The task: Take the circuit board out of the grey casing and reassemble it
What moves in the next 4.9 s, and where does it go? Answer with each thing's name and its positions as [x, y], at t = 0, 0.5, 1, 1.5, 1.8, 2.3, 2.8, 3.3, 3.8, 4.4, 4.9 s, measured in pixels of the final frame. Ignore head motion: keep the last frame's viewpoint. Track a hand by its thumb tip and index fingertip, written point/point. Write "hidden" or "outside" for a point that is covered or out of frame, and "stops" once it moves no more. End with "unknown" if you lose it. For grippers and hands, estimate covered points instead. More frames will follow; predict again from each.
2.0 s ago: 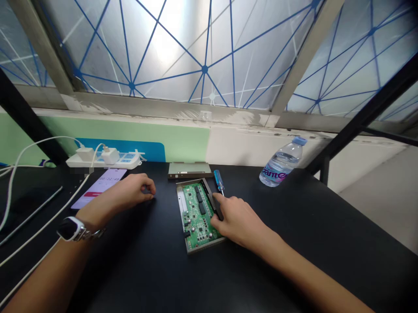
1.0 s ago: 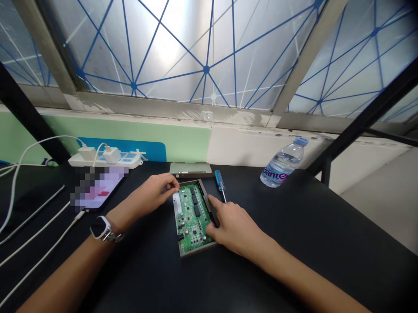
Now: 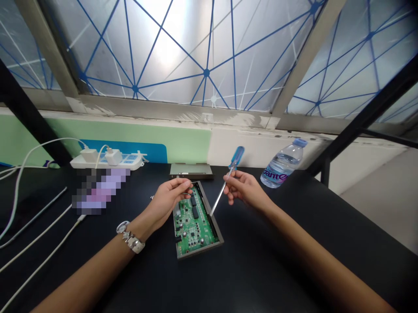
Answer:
blue-handled screwdriver: [227, 178] [243, 172] [244, 173] [243, 158] [222, 132] [202, 149] stops
left hand: [193, 182]/[192, 186] [190, 180]/[190, 182] [189, 180]/[189, 182] [188, 177]/[189, 179] [194, 170]/[194, 171] [201, 179]/[201, 181] [200, 181]/[201, 182] [202, 181]/[202, 178] [200, 176]/[200, 178] stops
right hand: [223, 177]/[228, 181] [232, 172]/[231, 174] [232, 174]/[231, 175] [227, 160]/[220, 164] [207, 138]/[208, 149] [195, 157]/[198, 166] [193, 163]/[195, 165] [198, 165]/[195, 163] [195, 164]/[198, 164] [196, 165]/[199, 164] [197, 164]/[198, 160]

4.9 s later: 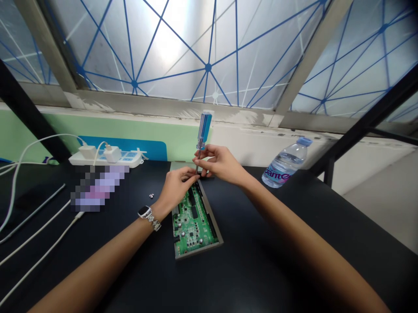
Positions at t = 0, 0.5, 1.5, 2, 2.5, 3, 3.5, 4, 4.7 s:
grey casing with green circuit board: [195, 219] [195, 219] [195, 219] [195, 219] [195, 219] [195, 219] [195, 219] [195, 219] [183, 213]
left hand: [201, 176]/[201, 176] [202, 177]/[200, 175] [201, 176]/[205, 172] [202, 176]/[199, 177] [200, 176]/[204, 174] [198, 176]/[203, 175] [151, 189]/[153, 189] unknown
right hand: [197, 163]/[198, 158] [195, 164]/[197, 163] [195, 164]/[193, 162] [192, 161]/[198, 163] [193, 160]/[198, 160] [198, 154]/[199, 153] [198, 153]/[207, 156] [197, 153]/[208, 155] [197, 152]/[205, 150]

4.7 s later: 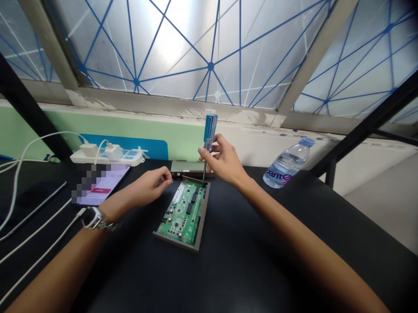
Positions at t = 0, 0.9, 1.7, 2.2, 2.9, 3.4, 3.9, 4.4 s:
grey casing with green circuit board: [184, 212] [205, 221] stops
blue-handled screwdriver: [208, 148] [220, 139] [224, 139] [222, 138] [202, 150] [198, 149] [194, 149] [192, 148]
left hand: [172, 183]/[171, 184] [180, 170]/[178, 175] [178, 170]/[183, 174] [183, 180]/[186, 178] [187, 183]/[192, 184] [187, 185]/[192, 181] [197, 177]/[194, 178] [195, 177]/[197, 182]
right hand: [199, 152]/[207, 149] [208, 138]/[213, 146] [213, 135]/[217, 142] [210, 137]/[214, 143] [192, 154]/[198, 157] [188, 156]/[194, 159] [185, 157]/[192, 163] [188, 166]/[184, 162]

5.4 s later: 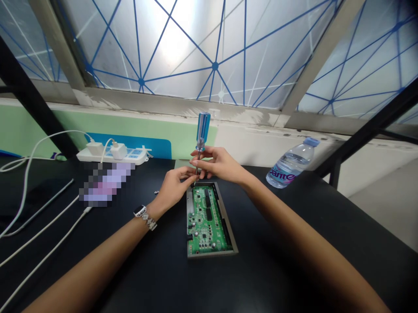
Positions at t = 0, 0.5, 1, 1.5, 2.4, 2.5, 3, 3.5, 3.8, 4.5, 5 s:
grey casing with green circuit board: [209, 220] [209, 220] [209, 220] [209, 220] [209, 220] [209, 220] [209, 220] [209, 220] [209, 220] [214, 226] [212, 229]
blue-handled screwdriver: [201, 148] [200, 149] [201, 149] [201, 149] [200, 150] [199, 149] [201, 150] [201, 149] [202, 149] [266, 166] [275, 172]
left hand: [199, 176]/[200, 177] [203, 178]/[200, 173] [201, 176]/[201, 179] [203, 177]/[202, 174] [200, 176]/[205, 176] [199, 176]/[204, 175] [195, 180]/[200, 176] [190, 181]/[195, 183] [189, 181]/[194, 183] [210, 198]/[208, 188] [223, 199]/[223, 195]
right hand: [192, 164]/[192, 158] [193, 163]/[195, 166] [190, 163]/[194, 162] [194, 163]/[193, 163] [192, 160]/[195, 160] [194, 157]/[194, 153] [196, 153]/[207, 154] [195, 151]/[209, 153] [195, 151]/[209, 154] [274, 153]/[270, 161] [281, 162]/[276, 170]

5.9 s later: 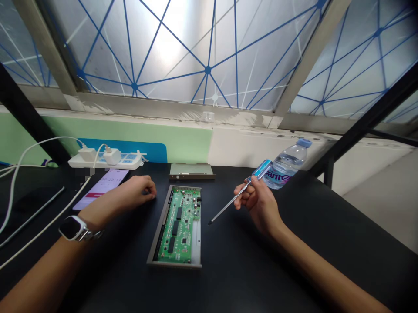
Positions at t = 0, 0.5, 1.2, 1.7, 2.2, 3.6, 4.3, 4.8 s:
blue-handled screwdriver: [245, 188] [221, 154] [219, 154] [219, 152] [219, 153] [189, 154] stops
small screw: hidden [178, 176] [172, 175] [170, 172] [171, 173] hidden hidden hidden
left hand: [154, 196]/[154, 198] [170, 171]/[173, 173] [169, 174]/[173, 173] [167, 173]/[171, 172] [168, 172]/[172, 173] [190, 187]/[192, 185] [195, 178]/[190, 178] [192, 179]/[191, 181]
right hand: [252, 175]/[249, 182] [218, 147]/[227, 149] [216, 145]/[223, 149] [215, 147]/[222, 148] [213, 149]/[219, 148] [180, 157]/[190, 154] [183, 158]/[191, 155] [182, 160]/[189, 152]

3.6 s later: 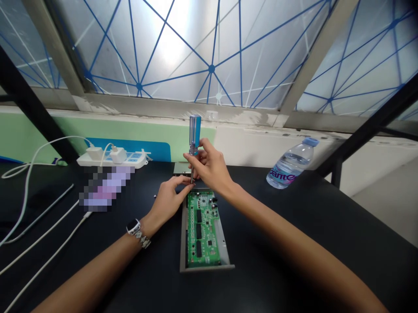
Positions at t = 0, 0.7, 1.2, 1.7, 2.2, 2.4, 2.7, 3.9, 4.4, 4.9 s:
left hand: [193, 185]/[196, 184] [199, 177]/[194, 177] [196, 178]/[195, 179] stops
right hand: [185, 156]/[194, 153] [187, 157]/[195, 153] [186, 159]/[193, 150] [189, 168]/[182, 165] [186, 166]/[194, 169] [186, 165]/[194, 168] [190, 166]/[183, 160] [186, 166]/[197, 166] [189, 169]/[185, 166] [187, 166]/[197, 169]

